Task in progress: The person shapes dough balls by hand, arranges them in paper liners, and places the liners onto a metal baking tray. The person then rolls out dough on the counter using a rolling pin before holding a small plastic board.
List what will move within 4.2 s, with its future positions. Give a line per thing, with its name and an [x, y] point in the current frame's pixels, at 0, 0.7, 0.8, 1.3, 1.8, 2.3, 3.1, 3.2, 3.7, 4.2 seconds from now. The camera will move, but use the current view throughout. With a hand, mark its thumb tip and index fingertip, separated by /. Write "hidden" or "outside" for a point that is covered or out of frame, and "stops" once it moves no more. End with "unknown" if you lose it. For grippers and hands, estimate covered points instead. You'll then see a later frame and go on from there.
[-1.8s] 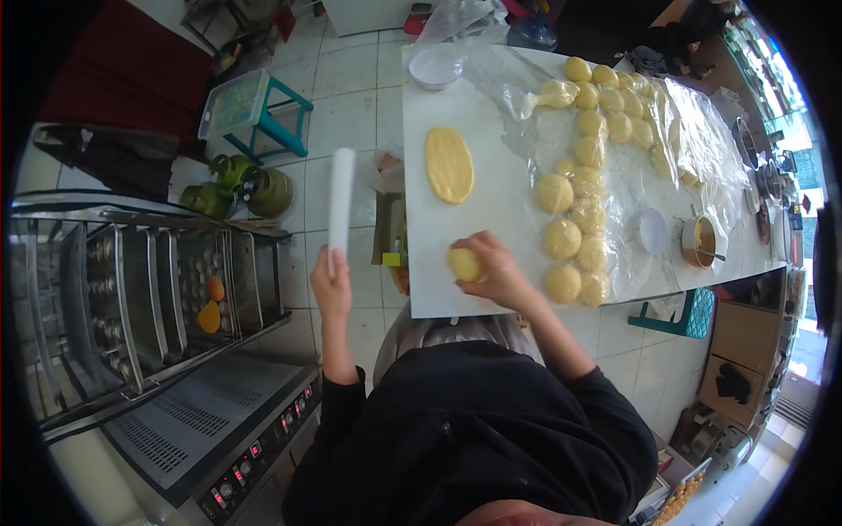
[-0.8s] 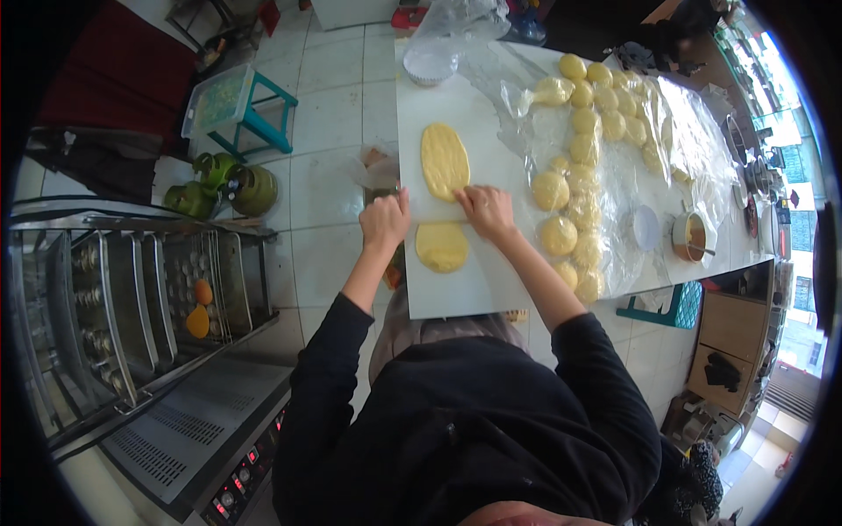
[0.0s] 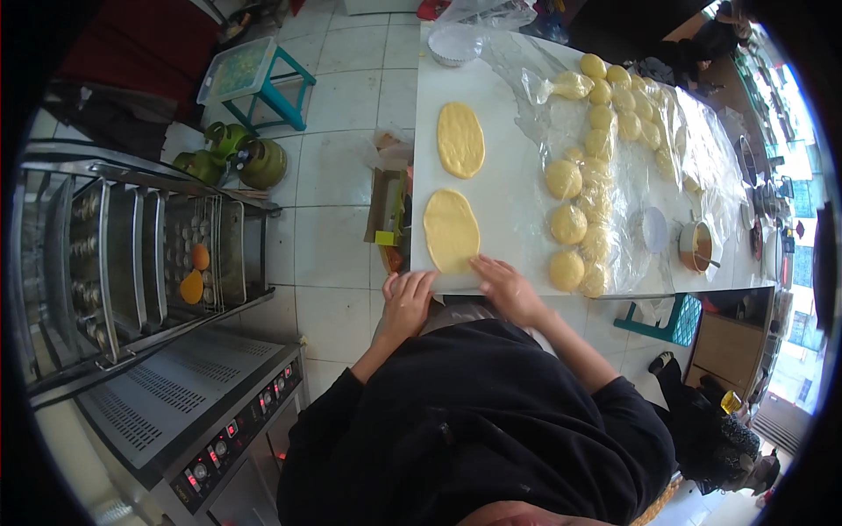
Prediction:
white rolling pin: [454, 281] [347, 240] [335, 237] [424, 224] [458, 199] [458, 220] [458, 288] [461, 263] [465, 193] [501, 122]
yellow dough piece: [451, 231] [456, 241] [469, 237] [461, 239] [461, 233] [460, 233] [458, 235] [460, 236] [464, 241] [454, 230]
left hand: [431, 289]/[429, 263] [332, 279]/[317, 267] [327, 276]/[311, 264] [389, 255]/[382, 236] [439, 159]/[427, 128] [426, 195]/[416, 195] [430, 295]/[434, 274] [437, 274]/[441, 249] [454, 188]/[443, 153] [485, 293]/[478, 250]
right hand: [487, 274]/[485, 241] [473, 215]/[467, 209] [483, 205]/[475, 198] [476, 280]/[477, 239] [486, 157]/[509, 131] [489, 189]/[497, 201] [494, 287]/[487, 263] [494, 270]/[494, 242] [474, 183]/[489, 173] [497, 151]/[520, 129]

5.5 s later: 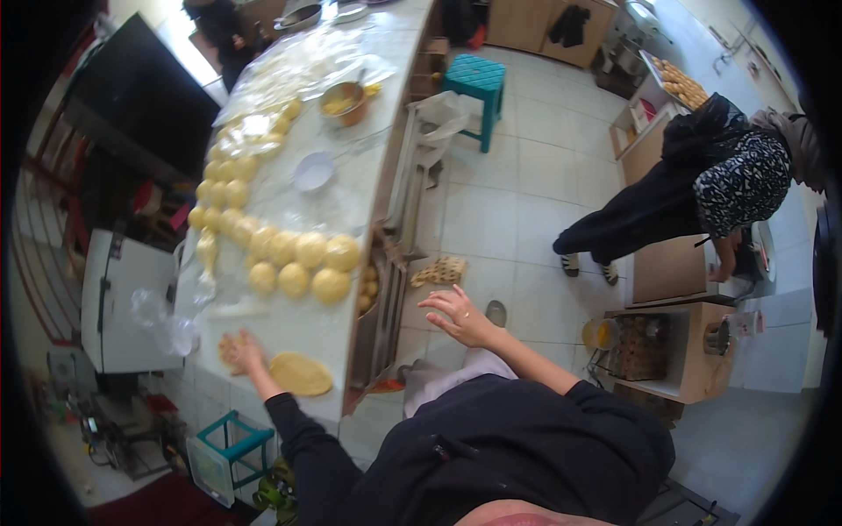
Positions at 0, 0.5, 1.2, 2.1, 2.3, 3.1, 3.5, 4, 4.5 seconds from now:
left hand: [239, 334]/[220, 337] [452, 269]/[450, 258] [450, 266]/[450, 270] [507, 190]/[498, 202] [495, 185]/[485, 197] [508, 187]/[499, 201] stops
right hand: [431, 314]/[426, 302] [664, 199]/[666, 188] [645, 30]/[652, 50] [447, 186]/[449, 193] [421, 175]/[423, 180] [435, 200]/[433, 199] [429, 201]/[426, 194] [426, 195]/[422, 194] [430, 193]/[434, 194]

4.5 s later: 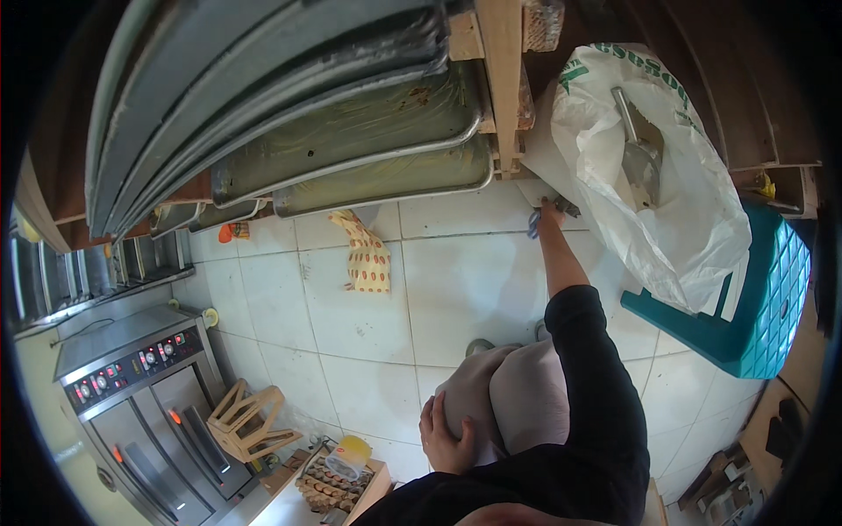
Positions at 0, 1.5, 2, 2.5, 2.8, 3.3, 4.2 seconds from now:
small white plastic board: hidden [451, 336] [436, 405] [430, 466] [386, 442] [422, 470] [354, 396]
grey cloth: [566, 206] [578, 187] [492, 384] [471, 397] [559, 348] [442, 424] [381, 436]
blue-handled scissors: [534, 224] [578, 235] [558, 421] [488, 336] [592, 333] [473, 381] [393, 491]
left hand: [468, 416]/[442, 391] [452, 364]/[452, 356] [460, 433]/[457, 432] [428, 491]/[425, 469] [370, 476]/[373, 456] [426, 496]/[427, 491] [348, 427]/[384, 417]
right hand: [542, 199]/[545, 207] [574, 211]/[579, 219] [536, 399]/[520, 382] [460, 361]/[465, 352] [571, 302]/[555, 310] [427, 388]/[464, 356] [394, 467]/[388, 446]

